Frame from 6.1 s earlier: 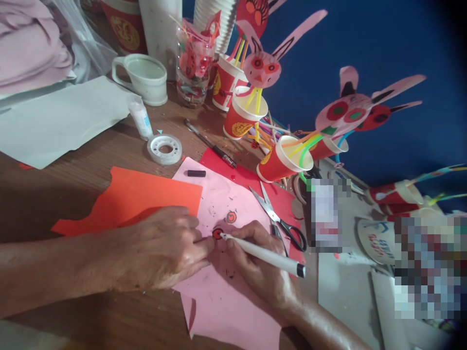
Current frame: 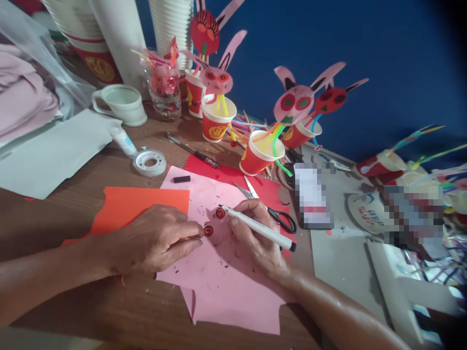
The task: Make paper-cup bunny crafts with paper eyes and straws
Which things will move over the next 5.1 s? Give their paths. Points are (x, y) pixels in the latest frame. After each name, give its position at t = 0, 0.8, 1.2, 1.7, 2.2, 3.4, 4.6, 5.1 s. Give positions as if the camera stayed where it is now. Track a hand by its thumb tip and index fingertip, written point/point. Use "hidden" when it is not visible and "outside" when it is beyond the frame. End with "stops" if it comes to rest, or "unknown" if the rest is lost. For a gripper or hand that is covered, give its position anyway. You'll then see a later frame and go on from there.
white marker with black tip: (260, 228) (222, 313) (215, 303) (214, 297) (215, 291) (265, 238) (251, 220) (252, 219)
left hand: (197, 235)/(196, 240) (189, 216)/(193, 221) (191, 212)/(194, 215) (183, 206)/(188, 208) (181, 200)/(183, 205) (195, 211)/(205, 211) (203, 219)/(210, 221) (204, 219)/(210, 222)
right hand: (234, 219)/(237, 214) (202, 295)/(192, 292) (198, 289)/(193, 282) (197, 283)/(193, 275) (199, 276)/(187, 271) (240, 225)/(231, 210) (230, 211)/(233, 215) (230, 210)/(233, 214)

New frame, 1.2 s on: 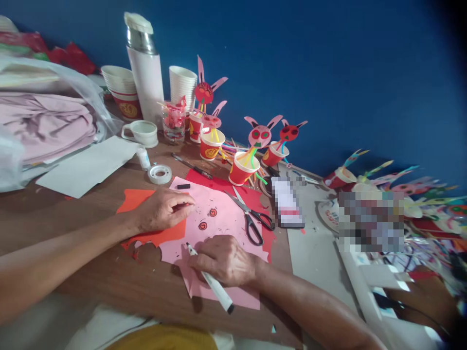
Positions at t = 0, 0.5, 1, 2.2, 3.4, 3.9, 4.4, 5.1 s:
white marker with black tip: (209, 277) (208, 269) (209, 263) (245, 223) (236, 214) (237, 212) (239, 215) (240, 215)
left hand: (192, 207)/(193, 211) (186, 203)/(189, 207) (185, 199)/(185, 204) (195, 207)/(202, 207) (201, 214)/(206, 218) (201, 215)/(206, 218) (202, 215)/(210, 214) (204, 214)/(210, 214)
right hand: (196, 266)/(192, 263) (195, 257)/(192, 255) (197, 253)/(188, 248) (228, 215)/(221, 205) (221, 208)/(223, 212) (221, 207)/(223, 210) (223, 209)/(225, 212) (224, 211)/(226, 212)

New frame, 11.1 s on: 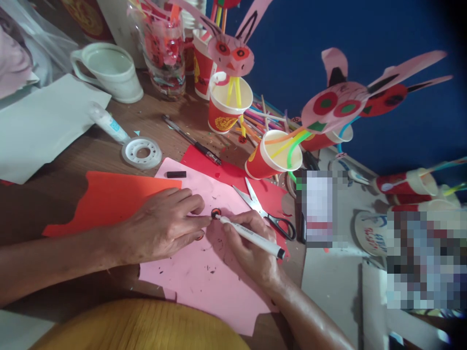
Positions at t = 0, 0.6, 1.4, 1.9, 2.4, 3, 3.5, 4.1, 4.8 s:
white marker with black tip: (252, 235) (251, 236) (261, 240) (301, 265) (250, 259) (233, 263) stops
left hand: (202, 227)/(210, 225) (201, 226)/(210, 225) (202, 227)/(209, 225) (200, 227)/(208, 224) (190, 231)/(193, 230) (192, 238)/(198, 232) (192, 238)/(199, 231) (188, 240)/(193, 240) (182, 248)/(187, 251)
right hand: (228, 222)/(230, 223) (229, 223)/(231, 224) (236, 224)/(238, 227) (268, 241)/(281, 232) (224, 249)/(226, 251) (211, 250)/(212, 249) (210, 248)/(211, 252) stops

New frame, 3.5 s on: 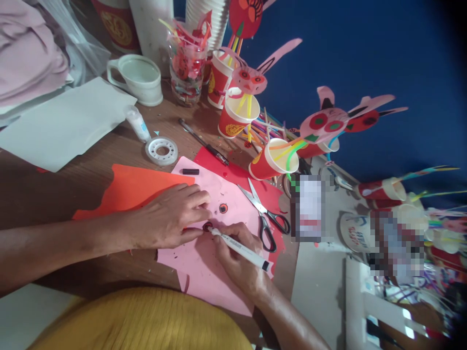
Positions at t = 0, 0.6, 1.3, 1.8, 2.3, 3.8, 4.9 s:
white marker with black tip: (239, 248) (239, 248) (239, 250) (242, 251) (242, 251) (244, 249) (259, 243)
left hand: (205, 227)/(210, 221) (201, 228)/(205, 229) (196, 234)/(199, 238) (197, 235)/(197, 239) (198, 234)/(198, 239) (199, 234)/(198, 239) (201, 214)/(204, 224)
right hand: (220, 235)/(221, 238) (221, 235)/(221, 238) (221, 238)/(222, 241) (221, 238)/(223, 240) (222, 238)/(223, 240) (225, 236)/(226, 239) (243, 232)/(247, 219)

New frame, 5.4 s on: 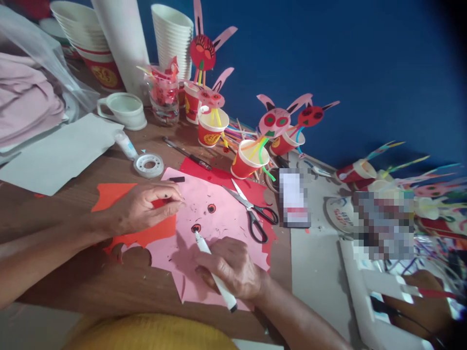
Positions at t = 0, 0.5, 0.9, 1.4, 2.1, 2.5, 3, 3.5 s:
white marker with black tip: (215, 270) (207, 255) (196, 258) (256, 222) (244, 218) (243, 219) stops
right hand: (203, 265)/(194, 259) (204, 261)/(194, 245) (190, 267)/(180, 246) (244, 222)/(236, 209) (229, 215)/(227, 214) (228, 216)/(226, 214) (226, 216)/(225, 214) (224, 216)/(223, 212)

